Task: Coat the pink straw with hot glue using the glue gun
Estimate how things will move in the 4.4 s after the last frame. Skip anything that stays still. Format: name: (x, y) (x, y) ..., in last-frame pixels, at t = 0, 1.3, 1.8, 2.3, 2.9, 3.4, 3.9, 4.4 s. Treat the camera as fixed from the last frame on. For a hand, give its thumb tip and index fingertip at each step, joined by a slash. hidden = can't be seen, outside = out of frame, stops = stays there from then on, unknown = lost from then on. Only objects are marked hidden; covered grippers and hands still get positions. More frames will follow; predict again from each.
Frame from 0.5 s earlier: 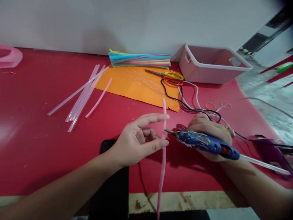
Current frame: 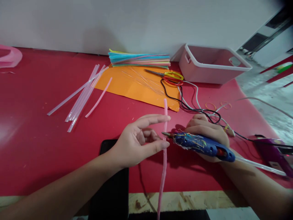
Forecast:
long pink straw: (165, 161) (167, 162) (166, 164) (166, 166) (168, 167) (168, 167) (168, 167) (158, 163)
blue hot glue gun: (201, 145) (205, 145) (207, 145) (206, 144) (204, 144) (205, 143) (205, 142) (181, 127)
left hand: (172, 145)/(168, 121) (174, 151)/(173, 125) (175, 156)/(174, 127) (176, 156)/(174, 126) (178, 158)/(175, 125) (178, 160)/(175, 126) (177, 160)/(174, 125) (164, 139)/(164, 112)
right hand: (194, 145)/(186, 138) (195, 147)/(188, 139) (196, 147)/(189, 139) (195, 146)/(190, 138) (193, 146)/(188, 139) (194, 145)/(189, 138) (193, 143)/(189, 137) (193, 129)/(183, 120)

